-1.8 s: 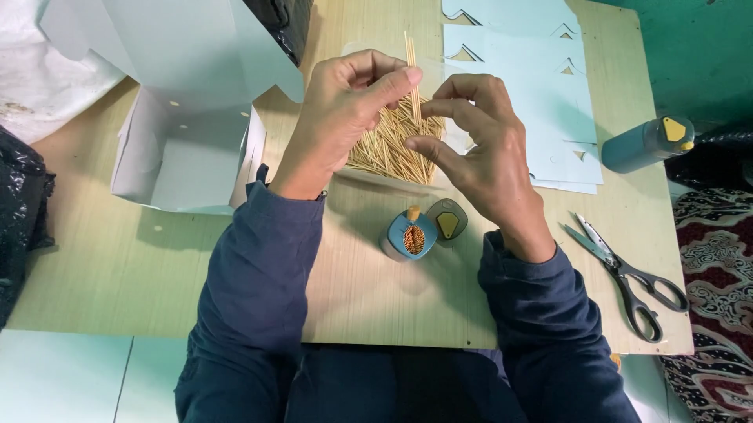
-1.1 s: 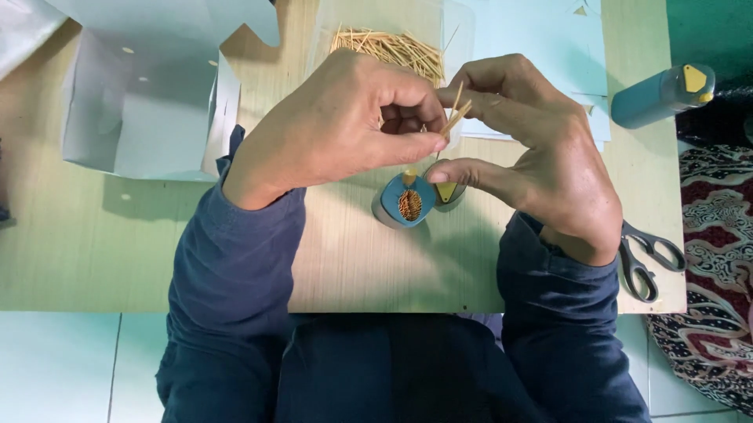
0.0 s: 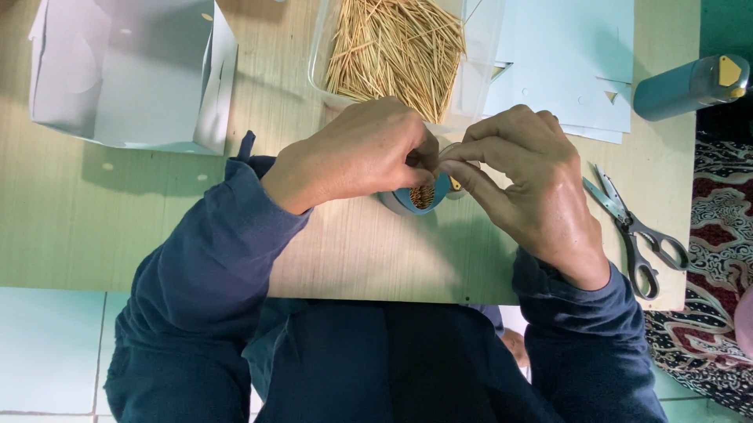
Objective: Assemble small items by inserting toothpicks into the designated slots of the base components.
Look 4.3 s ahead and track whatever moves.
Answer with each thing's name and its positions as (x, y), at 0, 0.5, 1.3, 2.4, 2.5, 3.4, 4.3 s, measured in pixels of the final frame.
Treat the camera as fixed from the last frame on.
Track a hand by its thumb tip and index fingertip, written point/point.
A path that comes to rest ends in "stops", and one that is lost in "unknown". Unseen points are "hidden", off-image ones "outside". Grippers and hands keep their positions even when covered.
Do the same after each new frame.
small bunch of wooden toothpicks: (433, 174) (418, 178) (417, 182) hidden hidden hidden hidden
left hand: (425, 177)/(423, 184) (403, 163)/(410, 164) (399, 171)/(400, 173) (371, 25)/(384, 15) (373, 17)/(379, 10) (391, 32)/outside (403, 26)/(400, 20)
right hand: (444, 165)/(448, 155) (417, 176)/(432, 183) (424, 171)/(444, 165) (433, 37)/(423, 51) (424, 40)/(415, 47) (413, 49)/(422, 45) (424, 33)/(430, 48)

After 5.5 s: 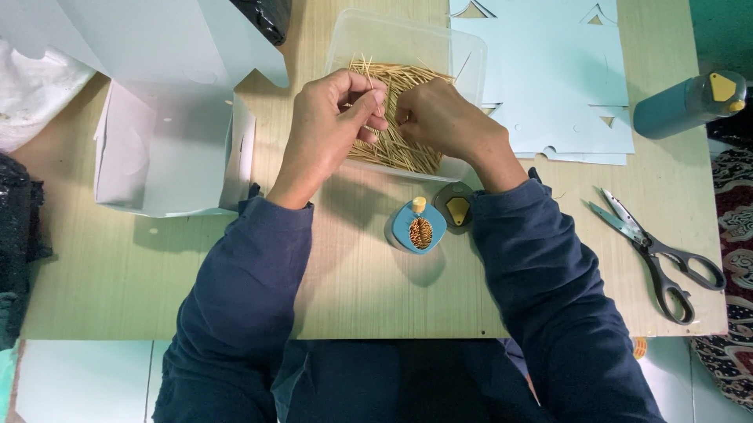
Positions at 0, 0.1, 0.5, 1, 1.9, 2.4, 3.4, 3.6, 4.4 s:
small bunch of wooden toothpicks: (373, 89) (375, 90) (383, 97) (405, 110) (387, 92) (397, 99) (394, 97) (393, 98) (419, 111)
left hand: (381, 93)/(384, 101) (381, 94)/(385, 101) (389, 101)/(392, 103) (411, 119)/(412, 119) (392, 98)/(385, 106) (403, 108)/(398, 114) (398, 106)/(394, 111) (398, 105)/(395, 113) (419, 126)/(419, 128)
right hand: (414, 127)/(410, 136) (404, 125)/(409, 135) (416, 95)/(426, 96) (404, 79)/(416, 83) (416, 111)/(435, 130) (434, 74)/(428, 77) (421, 111)/(422, 113) (428, 123)/(434, 135) (424, 100)/(428, 102)

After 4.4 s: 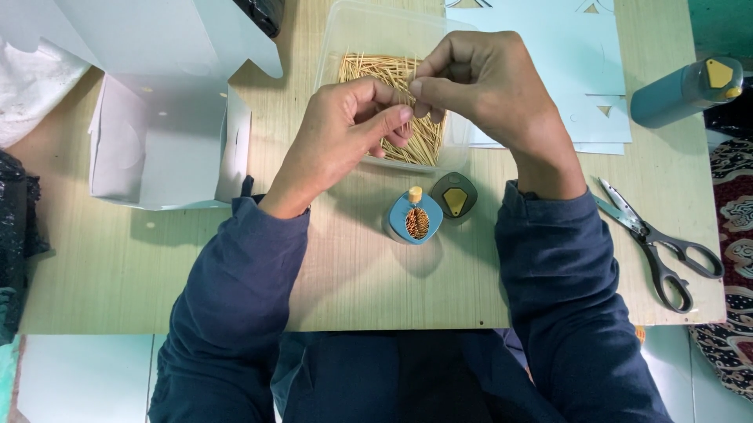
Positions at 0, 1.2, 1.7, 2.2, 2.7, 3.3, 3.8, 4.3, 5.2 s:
small bunch of wooden toothpicks: (409, 100) (425, 213) (406, 213) (407, 212) (409, 215) (410, 211) (414, 216) (411, 214) hidden
left hand: (410, 115)/(410, 117) (423, 225)/(425, 220) (386, 201)/(380, 212) (387, 204)/(375, 212) (401, 215)/(376, 214) (403, 210)/(369, 208) (409, 213)/(372, 208) (404, 209)/(367, 212) (390, 123)/(391, 126)
right hand: (415, 88)/(419, 90) (430, 203)/(444, 205) (408, 213)/(420, 216) (410, 222)/(424, 216) (416, 214)/(429, 200) (421, 193)/(436, 192) (426, 208)/(436, 198) (425, 200)/(430, 195) (431, 121)/(425, 125)

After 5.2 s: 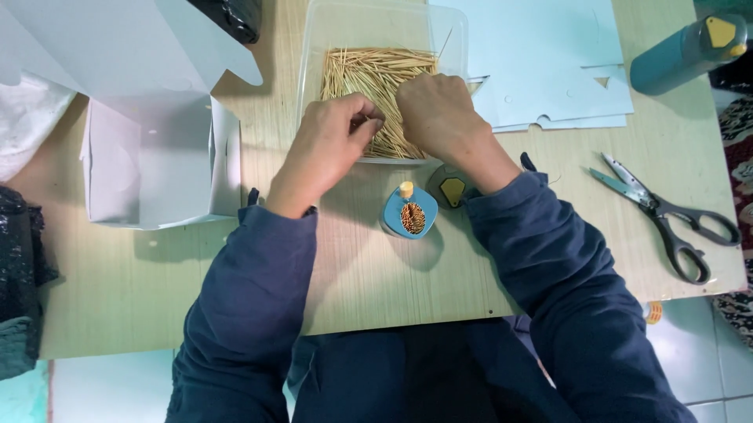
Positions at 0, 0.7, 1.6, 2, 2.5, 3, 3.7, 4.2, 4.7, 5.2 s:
small bunch of wooden toothpicks: hidden (372, 88) (367, 94) (370, 87) (366, 82) (360, 79) (385, 100) (363, 80) (367, 82) (374, 84)
left hand: (381, 123)/(383, 126) (382, 107)/(375, 72) (375, 99)/(377, 91) (375, 91)/(376, 83) (372, 84)/(366, 91) (367, 84)/(370, 70) (388, 100)/(387, 98) (371, 82)/(362, 88) (375, 87)/(372, 88) (381, 87)/(376, 94)
right hand: (425, 114)/(419, 118) (384, 81)/(379, 90) (418, 102)/(414, 113) (391, 98)/(393, 104) (427, 100)/(428, 109) (393, 100)/(394, 106) (383, 70)/(390, 69) (406, 119)/(398, 123) (408, 84)/(412, 89) (379, 96)/(386, 104)

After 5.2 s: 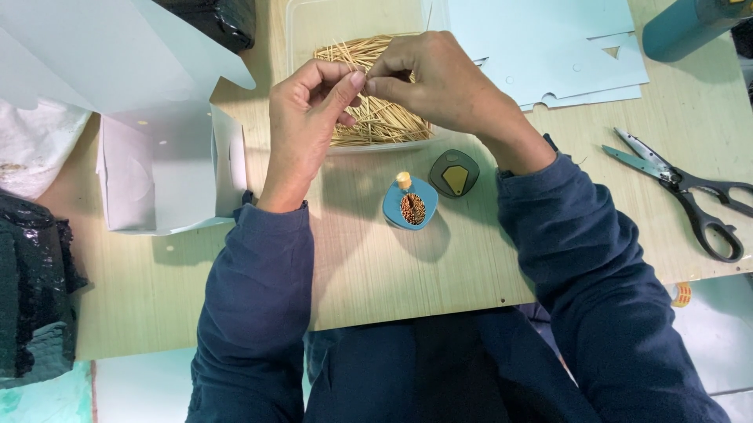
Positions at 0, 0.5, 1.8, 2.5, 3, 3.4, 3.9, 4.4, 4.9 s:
small bunch of wooden toothpicks: (355, 74) (348, 72) (397, 111) (416, 191) (410, 205) stops
left hand: (361, 77)/(358, 84) (356, 75)/(349, 82) (402, 130)/(399, 132) (414, 199)/(412, 210) (398, 204)/(408, 213) (389, 205)/(396, 222) (392, 202)/(399, 208) (391, 207)/(393, 209) (394, 202)/(386, 210)
right hand: (362, 86)/(371, 94) (407, 104)/(397, 119) (407, 92)/(402, 86) (413, 176)/(428, 176) (409, 190)/(422, 196) (408, 205)/(425, 202) (423, 200)/(421, 199) (416, 210)/(418, 203) (426, 198)/(426, 194)

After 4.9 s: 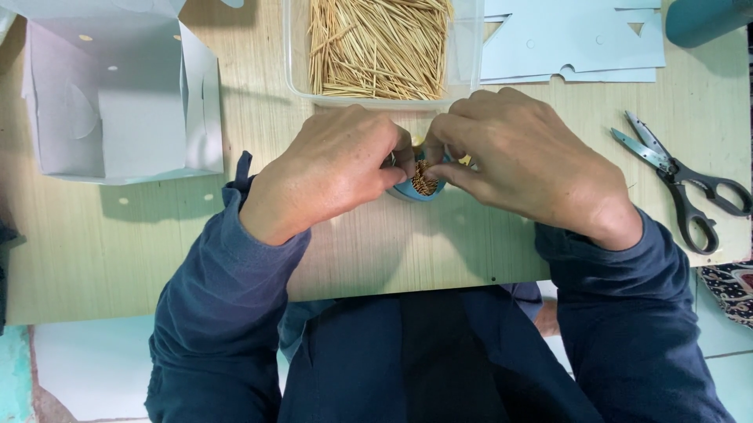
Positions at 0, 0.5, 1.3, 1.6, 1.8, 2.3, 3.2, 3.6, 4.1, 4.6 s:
small bunch of wooden toothpicks: hidden hidden hidden (396, 18) outside outside (372, 13) outside (363, 5) outside
left hand: (402, 171)/(391, 179) (398, 91)/(402, 101) (365, 35)/(380, 19) (369, 32)/(379, 22) (381, 43)/(387, 39) (394, 42)/(389, 38) (378, 10)/(376, 28) outside/(360, 13) outside outside/(351, 3)
right hand: (441, 170)/(442, 166) (456, 102)/(466, 97) (412, 60)/(423, 79) (403, 28)/(404, 40) (391, 12)/(401, 22) outside/(404, 24) (386, 41)/(391, 40) (383, 12)/(389, 12) (378, 19)/(376, 24) (387, 34)/(384, 38)

